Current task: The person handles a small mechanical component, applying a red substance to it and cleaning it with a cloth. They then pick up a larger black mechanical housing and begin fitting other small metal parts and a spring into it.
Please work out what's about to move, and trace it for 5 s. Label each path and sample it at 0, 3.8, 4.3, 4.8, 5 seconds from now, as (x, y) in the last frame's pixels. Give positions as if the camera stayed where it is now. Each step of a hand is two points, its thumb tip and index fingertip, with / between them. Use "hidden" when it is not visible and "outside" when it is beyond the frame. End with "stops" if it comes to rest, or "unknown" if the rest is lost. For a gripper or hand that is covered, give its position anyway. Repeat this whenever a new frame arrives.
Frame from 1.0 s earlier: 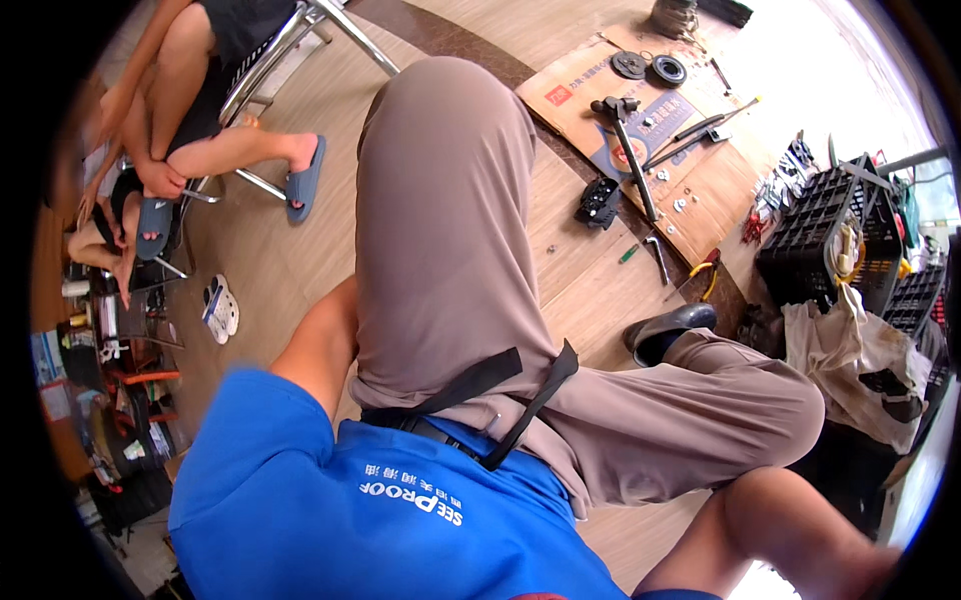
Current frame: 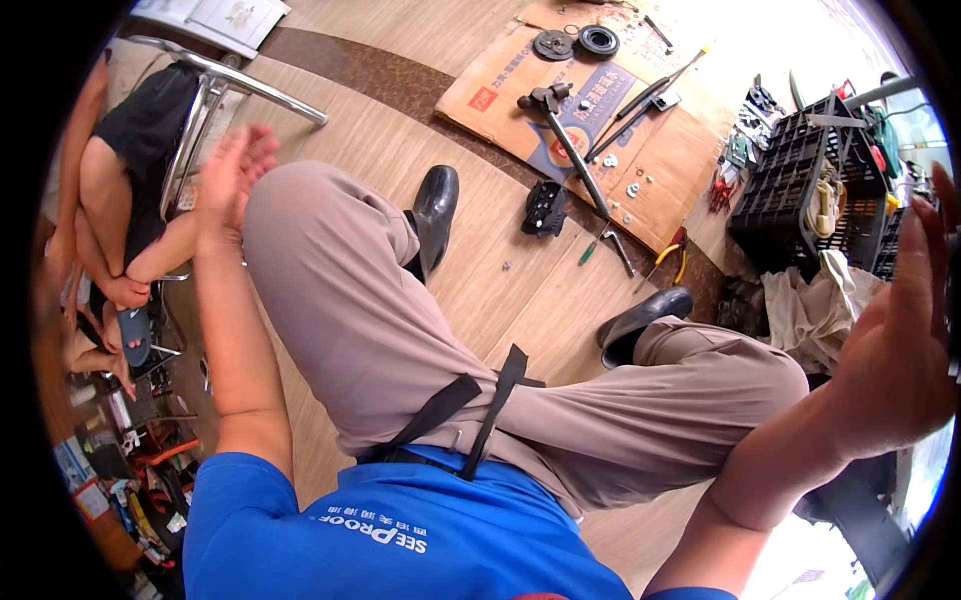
left hand: (222, 120)/(243, 113) (528, 229)/(523, 218) (533, 234)/(529, 200) (539, 230)/(528, 189) (539, 229)/(528, 187)

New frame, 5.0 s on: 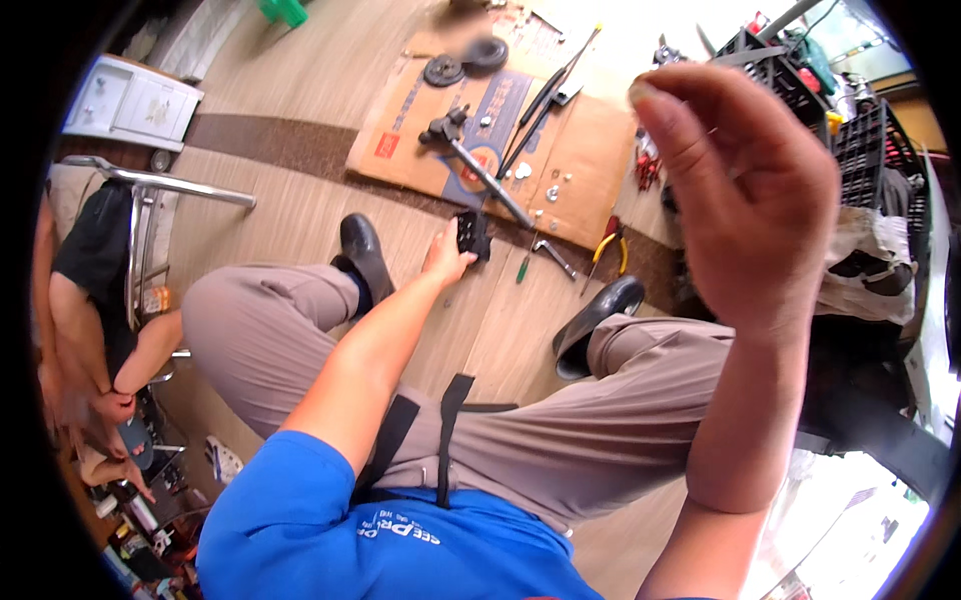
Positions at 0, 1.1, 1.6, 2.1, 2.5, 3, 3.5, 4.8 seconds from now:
left hand: (472, 257)/(452, 219) (470, 255)/(454, 232) (455, 239)/(446, 225) (414, 195)/(415, 197) outside (416, 151)/(412, 111) (336, 173)/(343, 123) (410, 183)/(428, 124)
right hand: (642, 118)/(643, 89) (775, 196)/(751, 79) (657, 87)/(647, 61) (603, 80)/(601, 54) (596, 95)/(604, 85) (576, 265)/(589, 262) (512, 260)/(521, 254) (457, 268)/(490, 231)

